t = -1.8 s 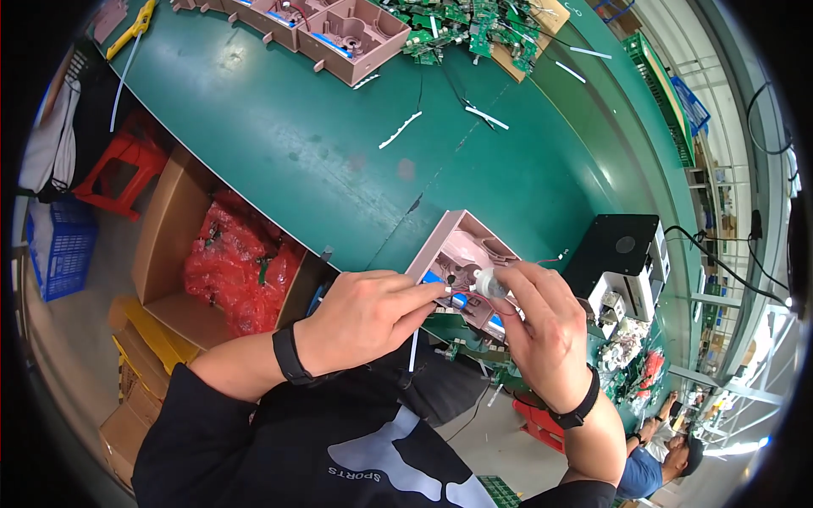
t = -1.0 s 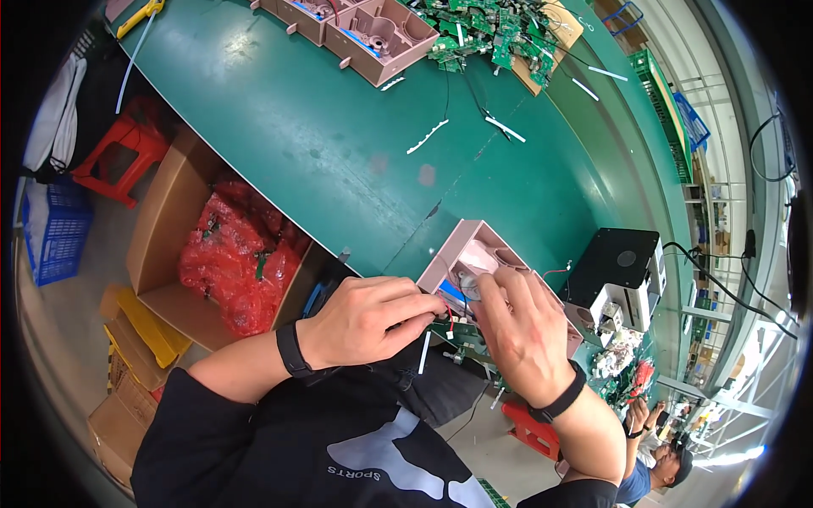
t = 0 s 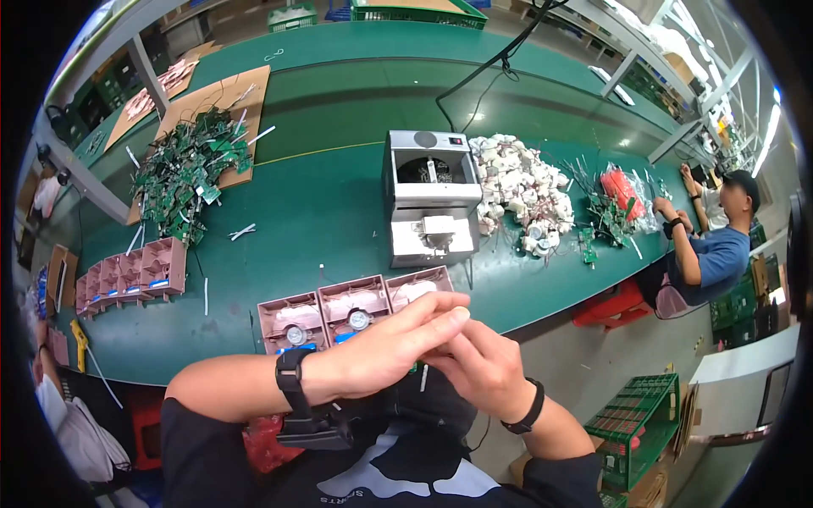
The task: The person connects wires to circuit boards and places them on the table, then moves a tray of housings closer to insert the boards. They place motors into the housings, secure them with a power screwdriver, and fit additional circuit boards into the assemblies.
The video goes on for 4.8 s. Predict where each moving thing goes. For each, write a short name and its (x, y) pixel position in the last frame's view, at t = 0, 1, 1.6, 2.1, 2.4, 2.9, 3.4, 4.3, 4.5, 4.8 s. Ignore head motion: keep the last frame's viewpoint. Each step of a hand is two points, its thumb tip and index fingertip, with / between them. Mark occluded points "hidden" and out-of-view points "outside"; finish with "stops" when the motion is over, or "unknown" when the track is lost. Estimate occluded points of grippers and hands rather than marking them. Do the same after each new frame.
black power screwdriver: hidden (480, 160) (547, 221) (523, 180) (506, 179) (510, 272) (495, 270) (509, 203) (499, 271) (454, 294)
left hand: (452, 309)/(461, 303) (225, 324)/(224, 314) (240, 325)/(240, 321) (250, 331)/(248, 324) (257, 334)/(254, 326) (256, 334)/(252, 317) (257, 334)/(252, 318) (264, 333)/(259, 318) (269, 335)/(261, 317) (276, 337)/(262, 315)
right hand: (435, 345)/(437, 320) (484, 191)/(495, 164) (562, 201)/(548, 186) (505, 148)/(506, 141) (483, 157)/(487, 152) (496, 257)/(504, 235) (479, 257)/(488, 240) (499, 171)/(502, 165) (501, 248)/(508, 228) (446, 291)/(457, 262)

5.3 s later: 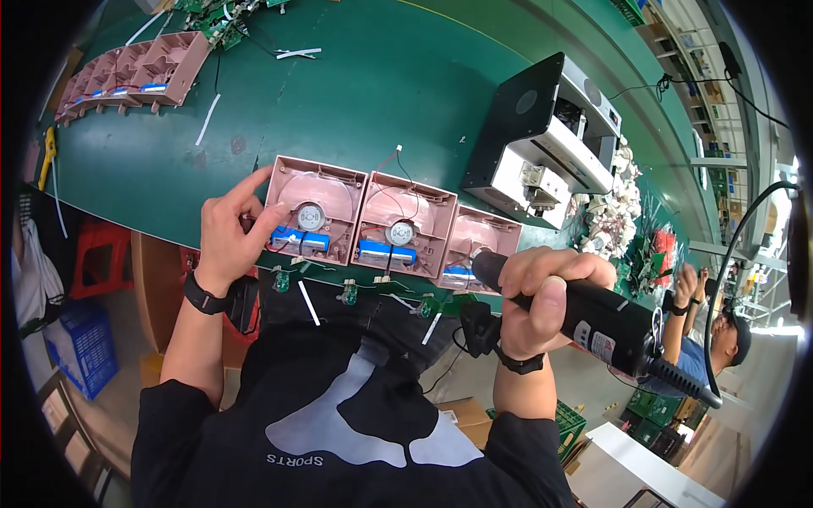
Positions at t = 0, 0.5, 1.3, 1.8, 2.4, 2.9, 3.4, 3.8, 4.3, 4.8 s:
black power screwdriver: (569, 302) (665, 278) (553, 291) (524, 276) (631, 302) (661, 221) (515, 311) (473, 282) (456, 276) (566, 306)
left hand: (280, 206)/(274, 168) (282, 201)/(275, 165) (290, 202)/(280, 164) (292, 205)/(280, 165) (289, 205)/(280, 168) (287, 202)/(279, 167) (295, 204)/(283, 171) stops
right hand: (543, 282)/(571, 264) (680, 244)/(683, 235) (513, 275)/(561, 230) (491, 255)/(522, 216) (680, 308)/(676, 247) (701, 199)/(686, 181) (530, 344)/(566, 242) (474, 287)/(487, 218) (434, 277)/(462, 215) (582, 298)/(578, 238)

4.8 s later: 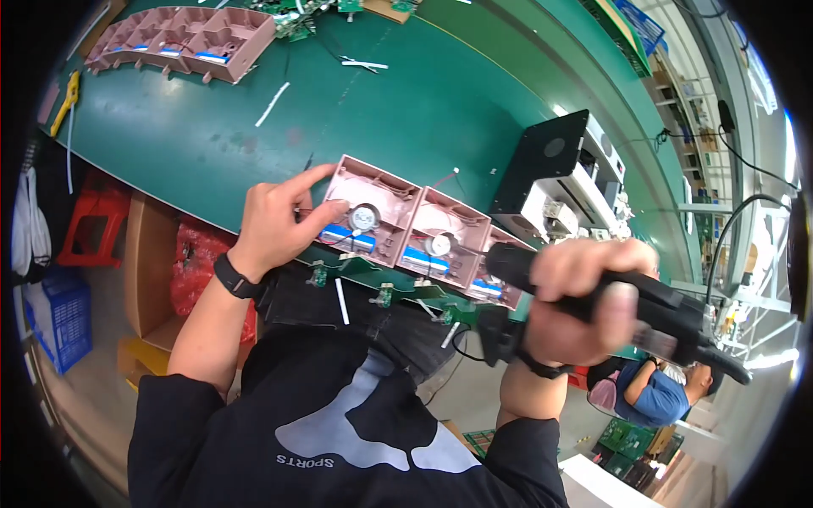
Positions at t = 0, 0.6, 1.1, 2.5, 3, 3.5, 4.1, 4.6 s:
black power screwdriver: (600, 297) (655, 249) (453, 272) (672, 277) (641, 316) (187, 287) (159, 222) (185, 419)
left hand: (344, 207)/(333, 172) (361, 216)/(340, 151) (368, 218)/(345, 157) (327, 184)/(335, 151) (333, 186)/(340, 155) (348, 187)/(354, 155) (354, 191)/(351, 162) (345, 186)/(347, 159)
right hand: (613, 289)/(607, 253) (677, 228)/(664, 218) (554, 266)/(545, 204) (696, 251)/(684, 239) (707, 319)/(689, 259) (443, 292)/(440, 189) (375, 205)/(399, 159) (492, 198)/(496, 159)

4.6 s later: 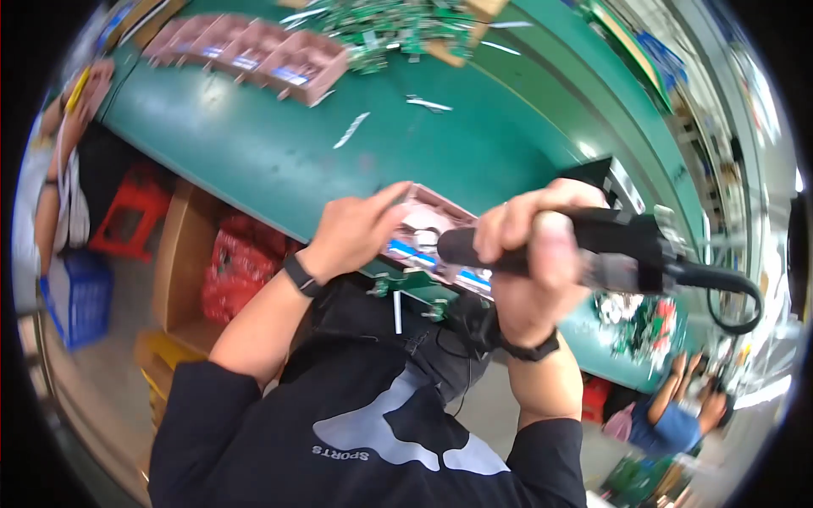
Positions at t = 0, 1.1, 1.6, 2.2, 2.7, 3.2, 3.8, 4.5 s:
row of three pink housings with motors: (445, 231) (501, 269) (514, 275) (513, 271) (566, 200) (590, 87) (568, 73) (700, 191)
black power screwdriver: (565, 249) (600, 263) (599, 280) stops
small round motor: (427, 237) (427, 237) (427, 237) (416, 221) (464, 110) (529, 28) hidden hidden
left hand: (408, 211)/(409, 187) (492, 299)/(478, 237) (485, 290)/(468, 225) (460, 279)/(450, 197) (467, 214)/(492, 127) (532, 112)/(545, 51) (565, 91)/(547, 50) (423, 117)/(416, 98)
right hand: (554, 225)/(553, 198) (601, 244)/(607, 226) (586, 267)/(597, 253) (595, 273)/(598, 268) (566, 354)/(564, 355) (557, 346)/(556, 353) (555, 348)/(554, 355) (562, 343)/(560, 350)

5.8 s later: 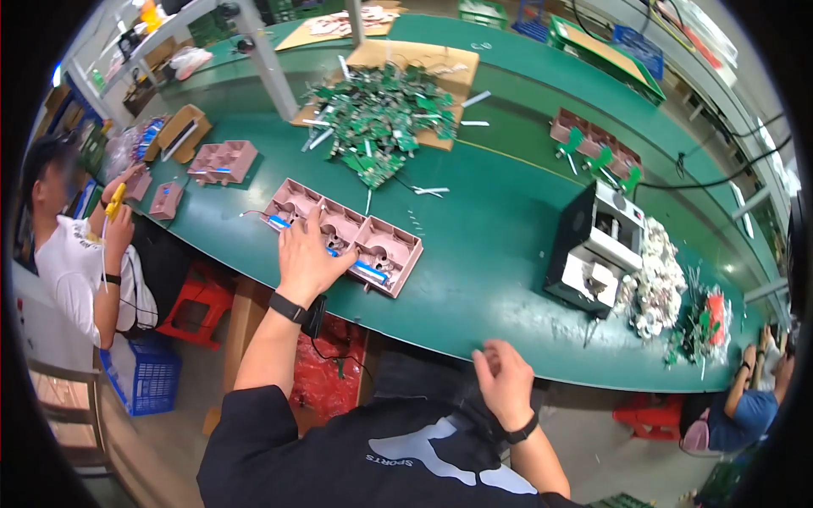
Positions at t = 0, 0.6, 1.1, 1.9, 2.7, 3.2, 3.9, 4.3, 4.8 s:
pink housing with blue battery: (386, 255) (525, 316) (545, 325) (545, 325) (545, 325) (552, 328) (557, 334) (565, 335) (576, 334)
pink housing with blue battery: (337, 230) (480, 296) (496, 304) stops
pink housing with blue battery: (291, 207) (417, 271) (431, 290) stops
green circuit board with wire: hidden hidden hidden (468, 214) (596, 386) (620, 399) (604, 386) (607, 370) (621, 372)
left hand: (350, 252)/(315, 207) (471, 324)/(444, 269) (451, 290)/(438, 255) (440, 227)/(440, 214) (546, 411)/(562, 395) (531, 345)/(563, 294) (522, 357)/(575, 310) (529, 368)/(563, 340) (534, 366)/(562, 350)
right hand: (479, 354)/(488, 345) (517, 357)/(547, 325) (554, 360)/(579, 336) (547, 358)/(556, 341) (558, 401)/(559, 383) (599, 421)/(599, 415) (575, 409)/(583, 408) (561, 399)/(566, 395) (548, 405)/(557, 393)

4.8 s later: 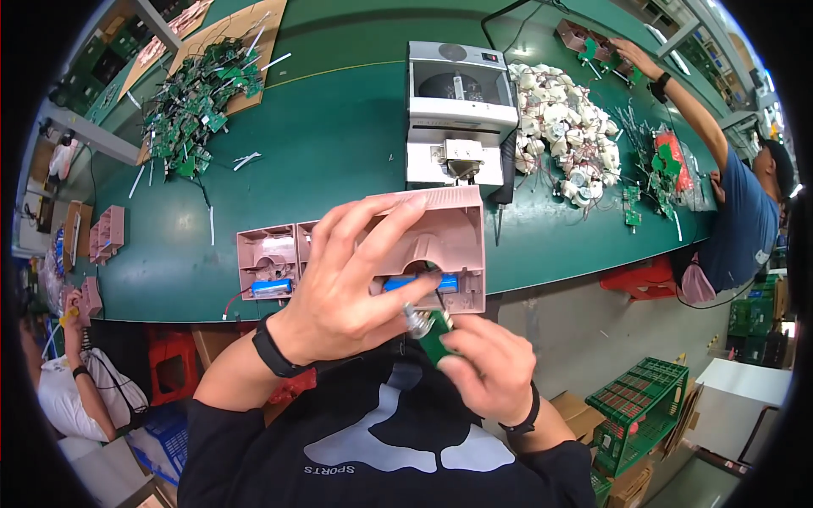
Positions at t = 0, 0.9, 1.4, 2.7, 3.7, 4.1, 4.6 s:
pink housing with blue battery: (429, 251) (429, 249) (427, 236) (375, 249) stops
pink housing with blue battery: (309, 244) (309, 244) (309, 244) (309, 244) (309, 244) (309, 244) (341, 261)
green circuit board with wire: (434, 335) (443, 338) (436, 309) (413, 303) stops
green circuit board with wire: hidden hidden hidden (202, 164) (334, 279) (457, 371) (490, 372)
left hand: (407, 304)/(425, 277) (404, 300)/(427, 272) (410, 281)/(415, 256) (215, 165)/(206, 161) (267, 260)/(298, 264) (388, 351)/(389, 339) (348, 289)/(355, 211)
right hand: (449, 346)/(453, 330) (435, 308)/(431, 309) (437, 313)/(434, 318) (476, 345)/(483, 341) (349, 327)/(359, 253) (409, 404)/(417, 319) (431, 402)/(458, 319)

